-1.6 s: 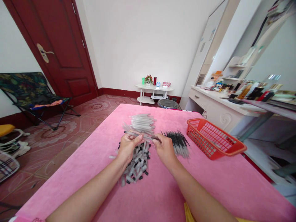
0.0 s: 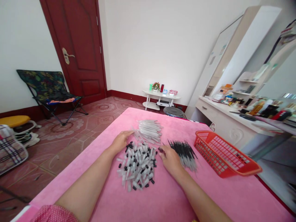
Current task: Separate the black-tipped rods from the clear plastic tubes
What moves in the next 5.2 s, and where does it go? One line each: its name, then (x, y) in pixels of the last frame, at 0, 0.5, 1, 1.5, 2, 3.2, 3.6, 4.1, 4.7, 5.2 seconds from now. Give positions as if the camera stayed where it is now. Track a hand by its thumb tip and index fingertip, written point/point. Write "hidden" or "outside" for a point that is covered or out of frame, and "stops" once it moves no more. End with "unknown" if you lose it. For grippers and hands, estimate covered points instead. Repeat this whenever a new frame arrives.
clear plastic pen tube: hidden hidden (134, 134) (135, 132) (138, 129) (145, 136) (148, 140) (139, 129) (148, 139) (149, 141)
black-tipped refill rod: hidden hidden hidden (168, 149) (168, 142) (162, 145) (161, 149) hidden hidden hidden
left hand: (126, 140)/(136, 132) (129, 140)/(137, 134) (129, 139)/(135, 137) (130, 134)/(134, 132) (141, 130)/(140, 128) (140, 139)/(149, 135) (147, 146)/(157, 144) (141, 132)/(143, 128) (148, 140)/(154, 137) (148, 146)/(158, 143)
right hand: (162, 153)/(158, 150) (163, 153)/(158, 152) (163, 154)/(158, 153) (173, 150)/(172, 149) (172, 149)/(172, 150) (169, 149)/(167, 150) (166, 151)/(164, 153) (170, 148)/(168, 144) (163, 152)/(161, 152) (167, 149)/(165, 150)

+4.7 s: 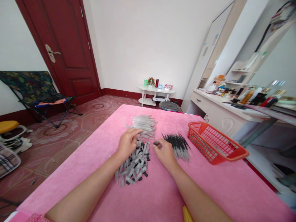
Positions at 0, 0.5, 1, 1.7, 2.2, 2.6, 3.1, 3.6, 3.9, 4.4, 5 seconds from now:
clear plastic pen tube: (138, 134) (140, 136) (141, 137) (142, 138) (142, 139) (142, 139) (142, 140) (142, 140) (142, 140) (142, 140) (131, 129)
left hand: (138, 135)/(144, 132) (139, 141)/(149, 138) (141, 142)/(150, 139) (142, 144)/(150, 140) (142, 145)/(151, 141) (142, 145)/(152, 142) (142, 145)/(152, 142) (142, 145)/(152, 142) (142, 145)/(152, 142) (142, 145)/(151, 142) (133, 127)/(131, 125)
right hand: (155, 145)/(153, 146) (157, 142)/(156, 143) (157, 142)/(157, 142) (156, 144)/(154, 142) (157, 143)/(155, 149) (155, 144)/(155, 148) (156, 143)/(156, 150) (155, 144)/(155, 150) (155, 144)/(156, 150) (155, 143)/(155, 152) (151, 153)/(151, 154)

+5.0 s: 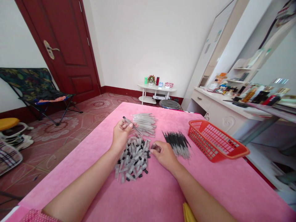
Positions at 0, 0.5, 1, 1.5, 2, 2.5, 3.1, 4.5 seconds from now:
clear plastic pen tube: (132, 126) (132, 127) (133, 127) (134, 127) (136, 129) (139, 132) (144, 136) (145, 137)
left hand: (133, 124)/(131, 122) (134, 125)/(131, 123) (135, 125)/(132, 124) (135, 125)/(133, 125) (137, 126)/(134, 126) (140, 128)/(138, 127) (144, 132)/(139, 132) (144, 134)/(140, 134)
right hand: (152, 150)/(151, 151) (150, 159)/(149, 157) (151, 155)/(152, 154) (149, 154)/(146, 148) (152, 149)/(149, 143) (153, 145)/(151, 143) (157, 143)/(154, 141) (160, 142)/(155, 140)

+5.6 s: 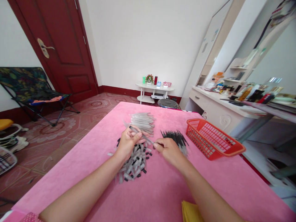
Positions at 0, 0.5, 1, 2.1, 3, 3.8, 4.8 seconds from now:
clear plastic pen tube: (142, 136) (180, 122) (226, 119) hidden hidden hidden hidden
clear plastic pen tube: hidden hidden hidden (141, 131) (147, 135) (136, 132) (132, 129)
left hand: (145, 134)/(141, 132) (146, 133)/(146, 131) (145, 133)/(145, 133) (137, 128)/(137, 129) (141, 131)/(141, 131) (142, 131)/(142, 132) (133, 127)/(134, 128)
right hand: (154, 145)/(157, 151) (175, 127)/(173, 128) (216, 122)/(213, 122) (156, 147)/(147, 137) (159, 143)/(158, 141) (167, 144)/(169, 142) (161, 144)/(159, 145)

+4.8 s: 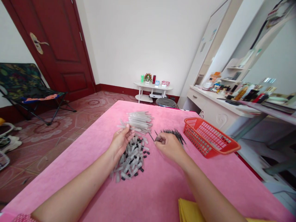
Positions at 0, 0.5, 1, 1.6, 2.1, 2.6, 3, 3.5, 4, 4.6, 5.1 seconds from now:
clear plastic pen tube: (129, 128) (132, 130) (135, 133) (129, 128) (134, 132) (137, 134) (137, 134) (139, 135) (138, 135) (139, 135) (131, 129)
small black end plug: hidden hidden hidden (148, 153) (152, 139) (151, 139) (151, 139) (154, 139) hidden hidden hidden
left hand: (130, 125)/(131, 127) (134, 127)/(135, 129) (139, 130)/(140, 132) (129, 125)/(129, 126) (138, 129)/(138, 132) (140, 131)/(138, 133) (140, 131)/(140, 133) (143, 134)/(142, 133) (142, 133)/(140, 132) (142, 133)/(141, 132) (136, 128)/(136, 125)
right hand: (158, 143)/(156, 144) (157, 147)/(154, 148) (157, 137)/(155, 138) (149, 154)/(149, 153) (153, 141)/(153, 140) (152, 141)/(152, 140) (152, 141)/(152, 140) (154, 136)/(154, 143) (152, 137)/(153, 144) (151, 138)/(153, 145) (151, 142)/(149, 144)

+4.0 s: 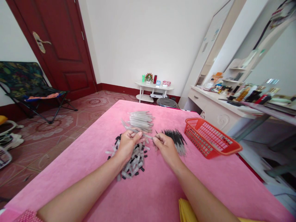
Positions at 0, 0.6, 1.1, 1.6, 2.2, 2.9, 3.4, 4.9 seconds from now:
clear plastic pen tube: (140, 134) (140, 134) (133, 128) (136, 128) (146, 136) (148, 136) (153, 136) (205, 129)
clear pen cap with black end: hidden hidden hidden (150, 146) (160, 135) (160, 134) (160, 135) hidden
left hand: (143, 132)/(142, 131) (144, 132)/(142, 132) (137, 128)/(137, 125) (140, 130)/(140, 126) (144, 138)/(148, 137) (146, 138)/(146, 142) (147, 137)/(147, 145) (121, 123)/(123, 121)
right hand: (154, 137)/(154, 143) (153, 138)/(154, 144) (152, 141)/(150, 143) (151, 150)/(150, 148) (163, 137)/(161, 134) (164, 136)/(160, 133) (161, 136)/(158, 136) (209, 130)/(208, 129)

